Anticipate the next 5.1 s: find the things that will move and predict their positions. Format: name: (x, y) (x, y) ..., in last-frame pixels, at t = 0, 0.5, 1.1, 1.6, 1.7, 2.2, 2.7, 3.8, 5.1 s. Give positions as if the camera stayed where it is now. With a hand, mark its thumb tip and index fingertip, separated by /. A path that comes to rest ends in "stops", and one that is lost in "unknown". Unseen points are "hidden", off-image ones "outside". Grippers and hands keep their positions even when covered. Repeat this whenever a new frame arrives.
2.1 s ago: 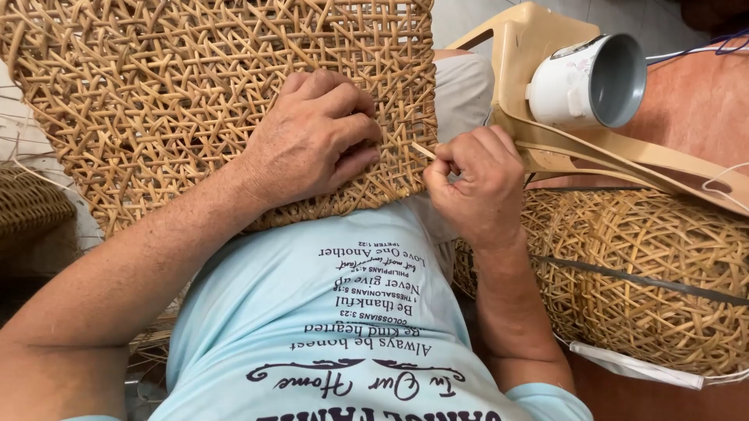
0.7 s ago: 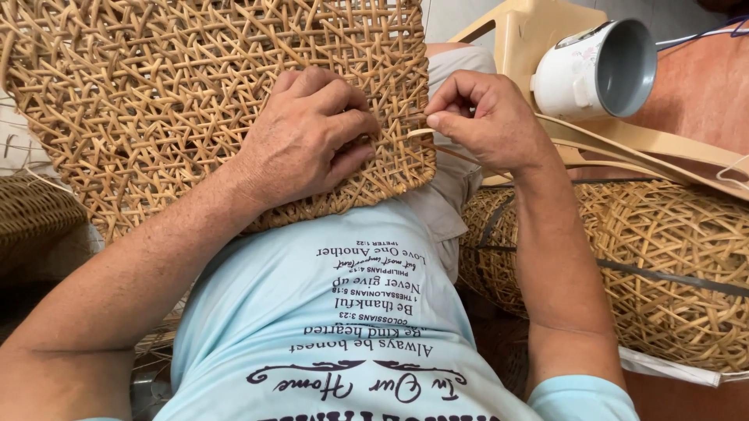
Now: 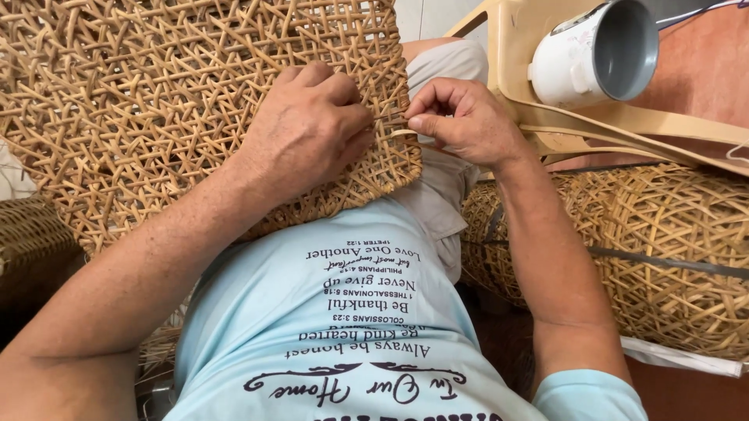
thin rattan weaving strip: (405, 132) (403, 134) (409, 130) (408, 139) (409, 140) (398, 131) (390, 126) (352, 127) (378, 109)
left hand: (375, 129)/(354, 125) (373, 124)/(352, 120) (359, 121)/(352, 122) (349, 115)/(346, 120) (350, 110)/(340, 115) (385, 141)/(343, 117) (361, 129)/(343, 118) (318, 116)/(283, 115) (331, 56)/(332, 86)
right hand: (408, 123)/(410, 121) (405, 123)/(407, 120) (385, 131)/(388, 120) (396, 135)/(389, 125) (396, 136)/(388, 114) (391, 134)/(389, 125) (392, 133)/(390, 131) (379, 139)/(379, 114) (389, 150)/(401, 120)

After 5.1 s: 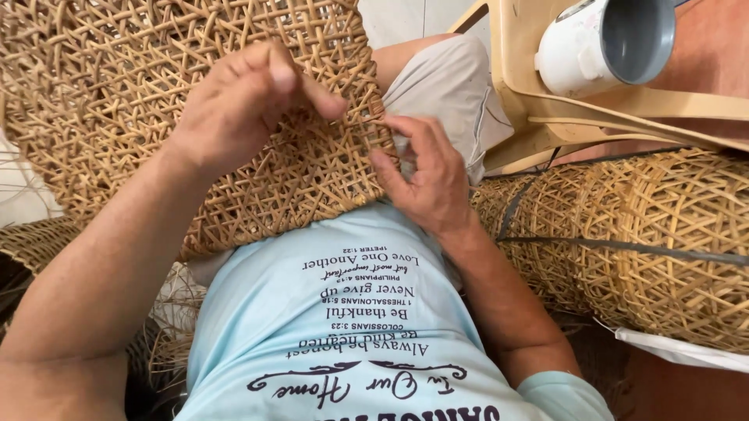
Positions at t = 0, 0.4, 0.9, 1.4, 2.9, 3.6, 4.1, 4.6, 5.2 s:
large rectangular woven rattan basket: (195, 117) (202, 118) (188, 128) (201, 120) (184, 126) (175, 128) (174, 130) (185, 139) (184, 139)
thin rattan weaving strip: (349, 119) (343, 120) (333, 123) (364, 118) (303, 120) (304, 101) (330, 108) (352, 105) (336, 107)
left hand: (295, 71)/(300, 100) (299, 67)/(292, 104) (290, 89)/(276, 117) (330, 108)/(309, 127) (280, 84)/(249, 78) (302, 68)/(271, 67) (293, 156)/(278, 99) (295, 174)/(284, 124) (294, 173)/(282, 124)
right hand: (375, 154)/(387, 122) (359, 172)/(375, 104) (352, 162)/(367, 108) (392, 138)/(385, 108) (336, 179)/(360, 83) (313, 122)/(315, 124) (330, 125)/(329, 125) (344, 114)/(340, 108) (328, 114)/(329, 110)

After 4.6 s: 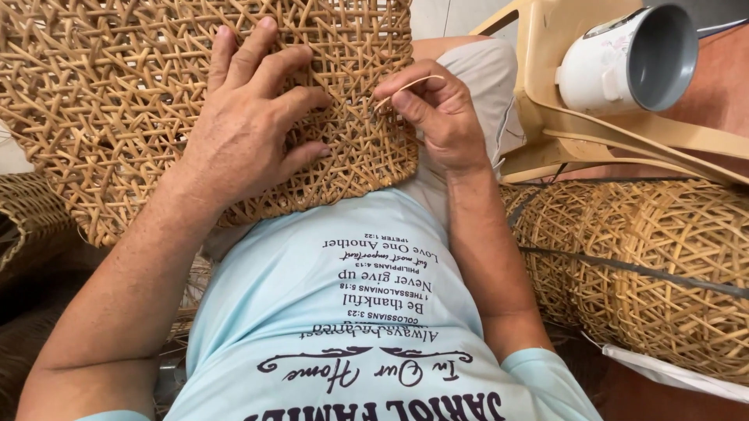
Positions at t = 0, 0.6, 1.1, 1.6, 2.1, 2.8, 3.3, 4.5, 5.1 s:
large rectangular woven rattan basket: (220, 101) (220, 100) (215, 103) (209, 103) (203, 100) (203, 101) (202, 100) (227, 116) (233, 112)
thin rattan weaving strip: (403, 88) (387, 87) (379, 74) (387, 96) (374, 105) (377, 116) (377, 108) (371, 102) (380, 105)
right hand: (393, 96)/(389, 89) (378, 93)/(379, 90) (381, 92)/(383, 82) (384, 102)/(383, 102) (373, 107)/(374, 100) (393, 122)/(377, 108) (384, 113)/(373, 96) (377, 111)/(369, 80) (389, 105)/(377, 87)

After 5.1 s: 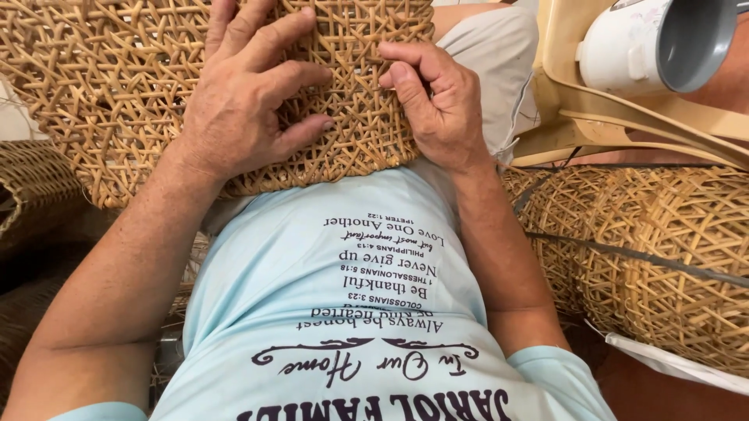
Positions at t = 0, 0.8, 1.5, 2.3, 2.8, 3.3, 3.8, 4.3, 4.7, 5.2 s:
large rectangular woven rattan basket: (229, 80) (208, 71) (200, 67) (197, 67) (199, 67) (203, 68) stops
thin rattan weaving strip: (385, 68) (379, 66) (379, 72) (379, 74) (393, 73) (400, 68) (400, 65) stops
left hand: (332, 116)/(326, 78) (329, 124)/(323, 80) (329, 126)/(323, 84) stops
right hand: (395, 67)/(382, 48) (386, 73)/(377, 49) (394, 71)/(383, 63) (393, 79)/(386, 69) (408, 84)/(399, 71) (402, 81)/(405, 60) (403, 80)/(407, 57) (405, 78)/(407, 61) (403, 78)/(405, 79) (407, 76)/(409, 65)

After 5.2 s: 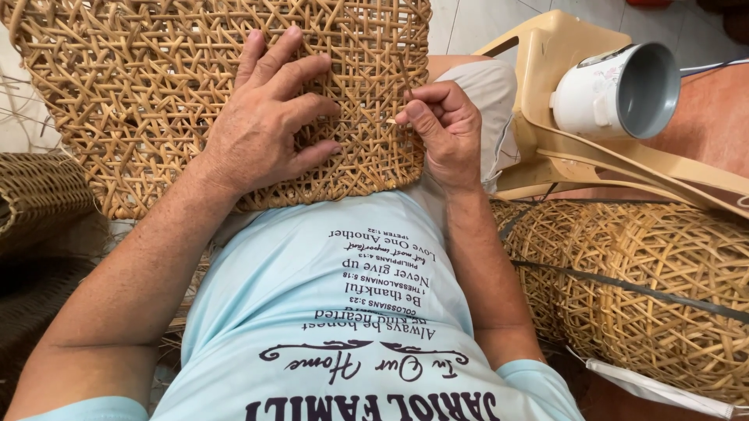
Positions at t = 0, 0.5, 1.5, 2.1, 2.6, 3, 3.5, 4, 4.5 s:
thin rattan weaving strip: (408, 94) (409, 93) (397, 125) (399, 132) (397, 131) (395, 127) (385, 111) (377, 109) (369, 106)
left hand: (337, 146)/(332, 113) (339, 147)/(332, 112) (338, 146)/(331, 113) (341, 147)/(332, 113) (341, 145)/(334, 112) (339, 146)/(334, 112) (351, 152)/(335, 91) (364, 71)/(347, 71) (353, 87)/(340, 76)
right hand: (410, 106)/(411, 97) (412, 105)/(413, 97) (410, 114)/(412, 106) (407, 126)/(407, 123) (416, 132)/(412, 139) (403, 124)/(400, 123) (393, 117)/(391, 107) (390, 120)/(391, 104) (392, 122)/(388, 109)

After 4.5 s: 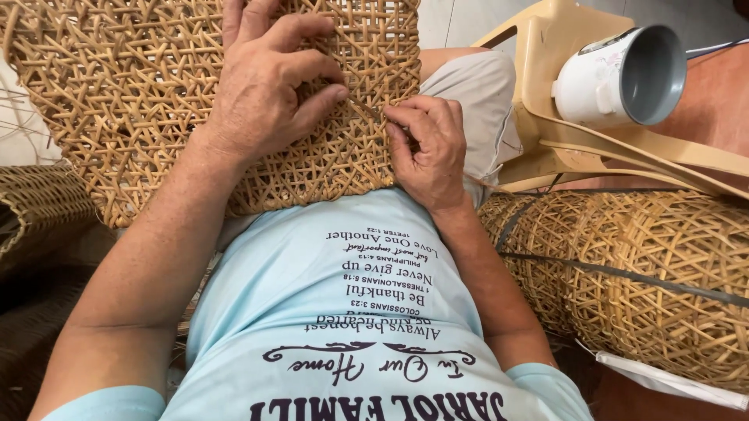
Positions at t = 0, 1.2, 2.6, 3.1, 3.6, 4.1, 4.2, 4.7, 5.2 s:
large rectangular woven rattan basket: (225, 94) (217, 96) (224, 83) (241, 83) (251, 81) (230, 95) stops
thin rattan weaving strip: (366, 108) (360, 111) (356, 96) (365, 108) (365, 100) (351, 102) (357, 105) (392, 91) (410, 110)
left hand: (351, 88)/(337, 77) (348, 110)/(350, 101) (313, 105)/(342, 64) (319, 96)/(347, 63) (322, 93)/(348, 61) (330, 84)/(322, 63) (340, 78)/(324, 71) (343, 148)/(340, 115) (337, 153)/(337, 134)
right hand: (391, 123)/(386, 111) (373, 135)/(362, 104) (363, 112)/(372, 110) (543, 320)/(557, 323) (443, 265)/(437, 256) (381, 101)/(366, 62) (376, 102)/(360, 69) (386, 116)/(389, 104) (405, 118)/(405, 115)

